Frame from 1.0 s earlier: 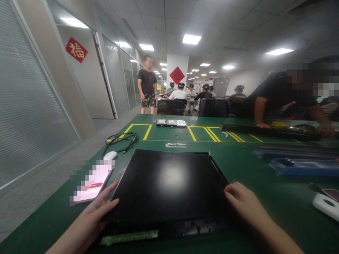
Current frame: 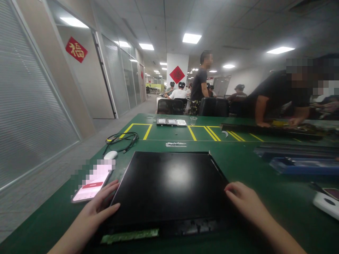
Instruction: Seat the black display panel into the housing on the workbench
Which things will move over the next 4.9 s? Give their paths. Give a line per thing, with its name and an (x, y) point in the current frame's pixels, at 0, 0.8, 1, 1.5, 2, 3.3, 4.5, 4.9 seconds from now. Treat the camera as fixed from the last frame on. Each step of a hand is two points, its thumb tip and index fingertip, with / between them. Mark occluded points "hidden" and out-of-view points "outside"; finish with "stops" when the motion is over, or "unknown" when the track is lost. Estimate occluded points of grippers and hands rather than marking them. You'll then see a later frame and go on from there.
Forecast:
left hand: (117, 199)/(120, 183) (120, 201)/(123, 187) (120, 201)/(123, 187) (119, 202)/(123, 188) (120, 206)/(125, 188) (107, 224)/(123, 211) stops

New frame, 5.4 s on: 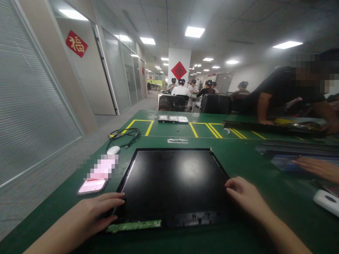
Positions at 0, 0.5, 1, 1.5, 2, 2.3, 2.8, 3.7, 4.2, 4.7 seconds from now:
left hand: (113, 216)/(127, 204) (120, 204)/(129, 194) (114, 199)/(129, 186) (116, 198)/(128, 188) (116, 198)/(128, 189) (115, 197)/(126, 190) (118, 194)/(128, 183) (116, 188)/(118, 178) (121, 190)/(118, 177) (120, 185)/(123, 180)
right hand: (228, 188)/(226, 189) (227, 188)/(224, 189) (227, 187)/(225, 189) (227, 186)/(225, 189) (227, 187)/(225, 189) (228, 187)/(225, 189) (233, 182)/(229, 183) (230, 184)/(226, 184) stops

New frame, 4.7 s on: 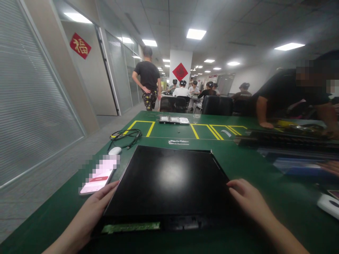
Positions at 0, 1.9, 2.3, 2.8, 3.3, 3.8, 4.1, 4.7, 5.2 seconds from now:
black display panel: (172, 179) (179, 181) (180, 184) (211, 170) (249, 168) (248, 174) stops
left hand: (122, 187)/(124, 181) (102, 183)/(112, 171) (92, 180)/(102, 172) (114, 184)/(122, 177) (123, 202)/(132, 189) (123, 204)/(132, 192) (122, 203)/(133, 193) stops
right hand: (231, 188)/(226, 187) (252, 184)/(247, 179) (247, 192)/(233, 191) (261, 186)/(260, 188) (266, 177)/(259, 171) (263, 180)/(267, 180) (263, 181)/(267, 180) unknown

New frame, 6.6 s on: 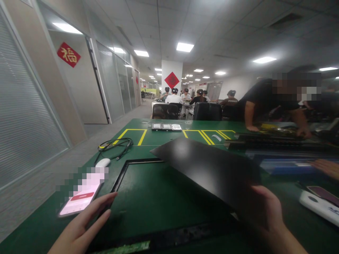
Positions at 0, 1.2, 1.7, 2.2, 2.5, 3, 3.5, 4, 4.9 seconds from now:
black display panel: (213, 171) (172, 197) (149, 188) (157, 188) (161, 189) stops
right hand: (248, 189)/(243, 182) (228, 192)/(225, 191) (227, 188)/(221, 176) (224, 187)/(222, 177) (224, 187)/(222, 179) (224, 188)/(223, 180) (223, 192)/(220, 182) (221, 193)/(219, 185) (220, 193)/(217, 190)

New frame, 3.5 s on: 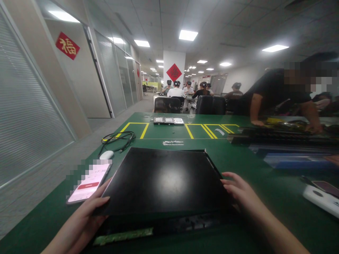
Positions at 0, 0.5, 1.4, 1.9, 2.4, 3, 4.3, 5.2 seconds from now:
left hand: (113, 193)/(108, 178) (116, 194)/(111, 179) (116, 195)/(113, 178) stops
right hand: (224, 184)/(222, 175) (223, 185)/(221, 177) (222, 186)/(219, 182) (223, 186)/(219, 185) stops

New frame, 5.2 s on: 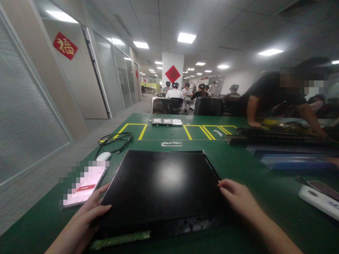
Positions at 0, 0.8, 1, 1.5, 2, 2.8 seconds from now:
left hand: (114, 199)/(112, 181) (110, 196)/(110, 186) (113, 200)/(112, 188) (110, 203)/(112, 191) (111, 205)/(113, 192) (99, 227)/(114, 207)

